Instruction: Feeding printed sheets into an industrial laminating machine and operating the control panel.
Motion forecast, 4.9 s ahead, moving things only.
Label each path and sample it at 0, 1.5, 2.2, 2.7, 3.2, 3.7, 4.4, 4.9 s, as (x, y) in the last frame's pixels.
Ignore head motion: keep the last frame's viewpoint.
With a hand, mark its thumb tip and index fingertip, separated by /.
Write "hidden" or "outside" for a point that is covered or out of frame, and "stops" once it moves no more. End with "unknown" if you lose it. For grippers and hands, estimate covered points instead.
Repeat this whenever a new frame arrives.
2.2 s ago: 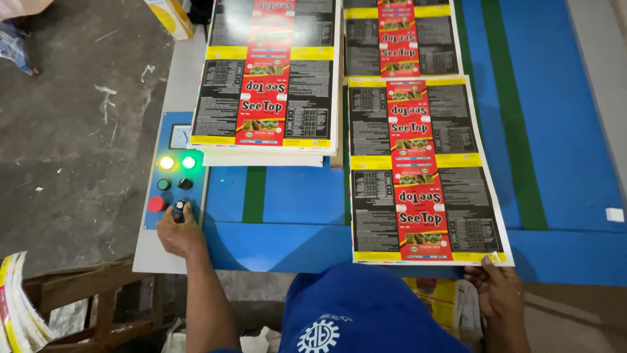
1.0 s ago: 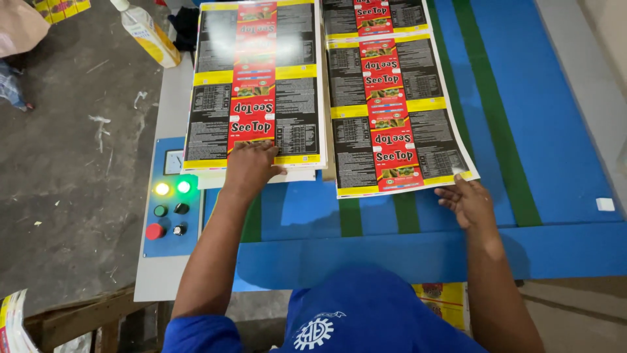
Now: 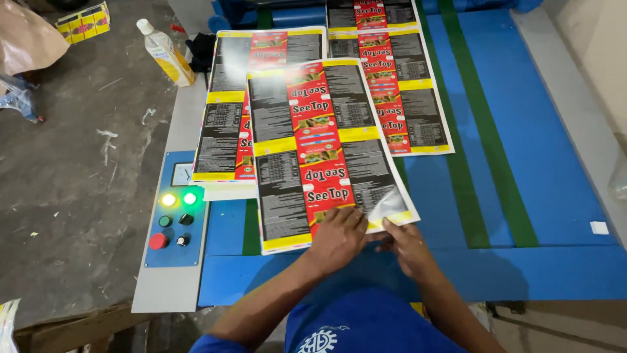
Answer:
black rotary control knob: (183, 240) (183, 240) (183, 240) (183, 240) (180, 237) (177, 234) (184, 227) (184, 227)
printed See Top sheet: (318, 140) (399, 159) (387, 101) (387, 101) (387, 101) (387, 101) (387, 101) hidden
printed See Top sheet: (231, 98) (277, 106) (277, 114) (314, 141) (369, 160) (381, 177) (375, 159) (382, 125)
left hand: (362, 235)/(361, 218) (295, 185)/(292, 188) (296, 194)/(294, 189) (363, 238)/(364, 224) (205, 213)/(202, 213) (188, 231)/(176, 236) (237, 203)/(226, 196) (285, 182)/(273, 161)
right hand: (387, 223)/(379, 217) (465, 253)/(461, 248) (444, 198)/(443, 191) (392, 230)/(384, 226) (470, 252)/(469, 255) (486, 274)/(486, 272) (465, 253)/(463, 248) (448, 196)/(444, 194)

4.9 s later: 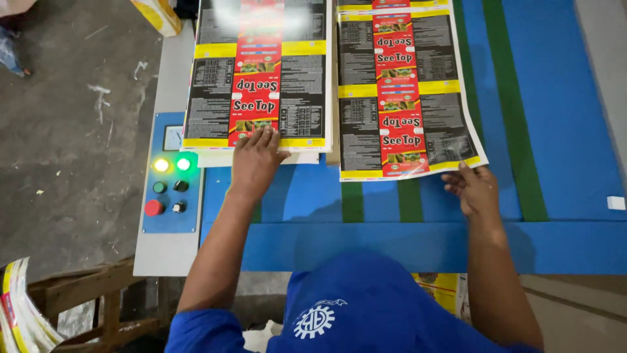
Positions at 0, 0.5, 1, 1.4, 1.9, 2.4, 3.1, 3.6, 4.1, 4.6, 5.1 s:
printed See Top sheet: (399, 89) (399, 5) (399, 5) (399, 5) (399, 5) (399, 5) hidden hidden hidden hidden hidden
printed See Top sheet: (260, 50) (263, 55) (316, 100) (385, 107) (410, 134) (402, 87) outside stops
printed See Top sheet: hidden hidden (259, 44) (259, 44) (259, 44) (262, 48) (321, 99) (389, 111) (415, 139) (402, 104) (393, 4)
printed See Top sheet: hidden hidden hidden hidden hidden hidden (234, 40) (234, 40) (234, 40) (260, 42) (270, 58)
left hand: (287, 152)/(274, 129) (281, 136)/(280, 129) (373, 208)/(370, 190) (306, 152)/(301, 135) (288, 146)/(277, 123) (275, 135)/(275, 133) (370, 209)/(371, 192) (293, 147)/(289, 133) (285, 144)/(271, 119) (279, 134)/(275, 134) (302, 164)/(302, 154)
right hand: (462, 164)/(458, 161) (442, 189)/(442, 178) (397, 187)/(388, 183) (458, 207)/(455, 200) (481, 226)/(477, 219) (462, 165)/(456, 163) (396, 199)/(389, 189) (465, 211)/(463, 205) (485, 234)/(484, 226) (462, 187)/(459, 183) (445, 191)/(443, 181)

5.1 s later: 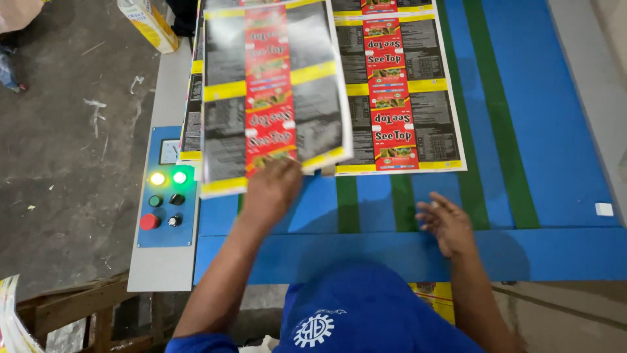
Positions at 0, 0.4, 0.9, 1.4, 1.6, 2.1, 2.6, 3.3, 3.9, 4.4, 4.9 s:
printed See Top sheet: (269, 83) (315, 122) (382, 129) (405, 154) (401, 153) (397, 106) (384, 31) (384, 31) (384, 31) (384, 31) hidden
printed See Top sheet: (194, 88) (194, 88) (194, 88) (194, 88) (258, 62) (273, 89) (301, 113) (386, 131) (401, 151) (394, 116) (387, 66)
printed See Top sheet: hidden hidden hidden hidden hidden hidden (210, 62) (210, 62) (251, 56) (265, 74) (295, 110)
left hand: (297, 177)/(298, 167) (365, 224)/(363, 208) (288, 156)/(278, 135) (281, 157)/(268, 132) (274, 139)/(269, 136) (292, 166)/(290, 160) (354, 214)/(354, 201) (288, 159)/(279, 136) (278, 151)/(273, 140) (286, 156)/(284, 151) (347, 217)/(346, 208)
right hand: (437, 204)/(435, 194) (390, 208)/(383, 203) (457, 227)/(454, 221) (474, 246)/(471, 241) (469, 243)/(465, 237) (455, 181)/(450, 176) (395, 218)/(389, 205) (466, 228)/(462, 222) (474, 244)/(470, 238) (460, 194)/(456, 191) (412, 209)/(409, 197)

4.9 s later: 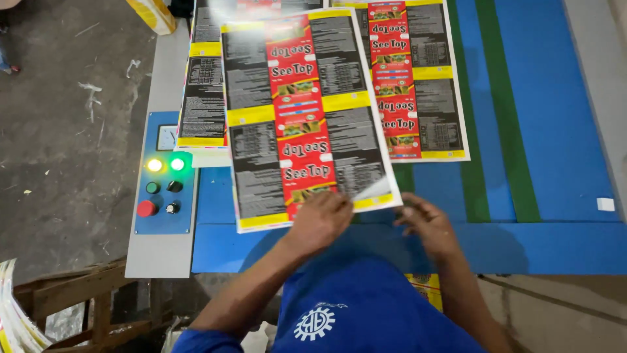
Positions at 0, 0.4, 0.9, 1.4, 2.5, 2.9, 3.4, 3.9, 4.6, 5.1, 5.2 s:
printed See Top sheet: (299, 108) (332, 128) (400, 138) (405, 150) (385, 19) (385, 19) (385, 19) (385, 19) (385, 19) hidden hidden
printed See Top sheet: (208, 53) (208, 53) (208, 53) (252, 54) (302, 110) (342, 129) (402, 139) (405, 151) (394, 97) (376, 5) (376, 5)
printed See Top sheet: hidden hidden hidden hidden (227, 60) (227, 60) (227, 60) (256, 51) (280, 75) (316, 127) (320, 138)
left hand: (347, 216)/(346, 207) (349, 204)/(347, 186) (294, 167)/(272, 132) (270, 140)/(265, 136) (349, 215)/(349, 203) (342, 201)/(340, 183) (296, 171)/(270, 135) (272, 140)/(266, 137) (292, 175)/(289, 175) (368, 226)/(368, 211) (373, 232)/(369, 213)
right hand: (412, 208)/(409, 196) (419, 214)/(413, 211) (472, 236)/(468, 231) (475, 245)/(471, 241) (400, 214)/(398, 201) (427, 214)/(423, 210) (471, 235)/(470, 227) (471, 241)/(468, 234) (456, 184)/(452, 177) (389, 216)/(383, 208) (398, 215)/(392, 208)

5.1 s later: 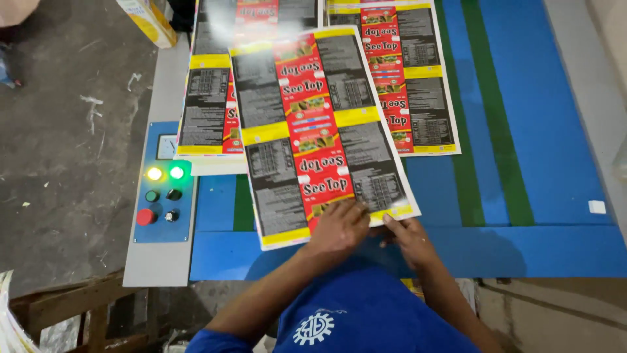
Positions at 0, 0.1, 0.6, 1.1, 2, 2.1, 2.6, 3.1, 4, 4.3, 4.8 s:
printed See Top sheet: (312, 124) (316, 134) (371, 144) (386, 171) (387, 113) (389, 103) outside stops
printed See Top sheet: (216, 63) (216, 63) (216, 63) (216, 63) (258, 98) (260, 97) (294, 125) (361, 138) (387, 154) (381, 127) (372, 15)
printed See Top sheet: hidden hidden hidden hidden hidden hidden (198, 72) (198, 72) (241, 68) (244, 74) (266, 107)
left hand: (365, 230)/(364, 216) (369, 236)/(366, 218) (288, 175)/(263, 140) (270, 154)/(259, 149) (265, 179)/(264, 177) (266, 182)/(265, 179) (328, 216)/(332, 203) (317, 186)/(314, 166) (271, 153)/(270, 152) (273, 160)/(275, 156) (319, 200)/(319, 193)
right hand: (385, 222)/(379, 214) (395, 221)/(388, 214) (459, 239)/(458, 232) (479, 265)/(476, 260) (441, 171)/(437, 170) (439, 163)/(434, 162) (377, 213)/(373, 199) (434, 226)/(430, 220) (446, 236)/(444, 229) (428, 199)/(425, 194) (402, 218)/(398, 206)

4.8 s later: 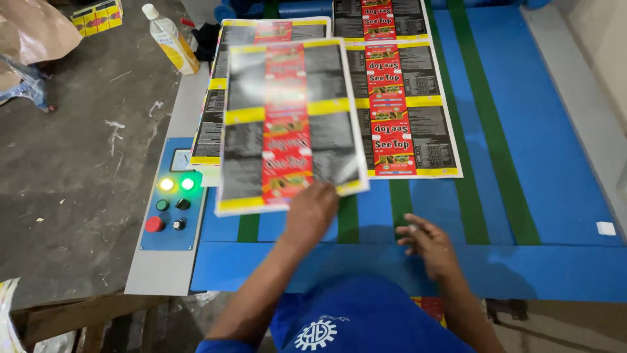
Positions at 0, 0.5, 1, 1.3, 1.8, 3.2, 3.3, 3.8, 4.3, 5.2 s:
printed See Top sheet: (286, 111) (344, 148) (404, 156) (403, 168) (392, 142) (385, 45) stops
printed See Top sheet: (214, 98) (214, 98) (214, 98) (262, 56) (267, 67) (396, 154) (402, 158) (401, 170) (397, 135) (404, 89)
printed See Top sheet: hidden hidden hidden hidden hidden (266, 79) (266, 79) (266, 79) (266, 79) (329, 128)
left hand: (333, 203)/(333, 196) (344, 207)/(343, 193) (301, 171)/(291, 151) (280, 154)/(280, 154) (286, 167)/(284, 171) (300, 184)/(278, 152) (299, 183)/(277, 153) (276, 164)/(278, 151) (291, 172)/(280, 148) (358, 226)/(363, 208)
right hand: (415, 227)/(410, 216) (427, 235)/(421, 231) (474, 253)/(472, 245) (473, 264)/(471, 256) (462, 222)/(458, 222) (470, 255)/(466, 250) (476, 261)/(472, 254) (475, 268)/(470, 262) (466, 216)/(461, 211) (391, 218)/(384, 212)

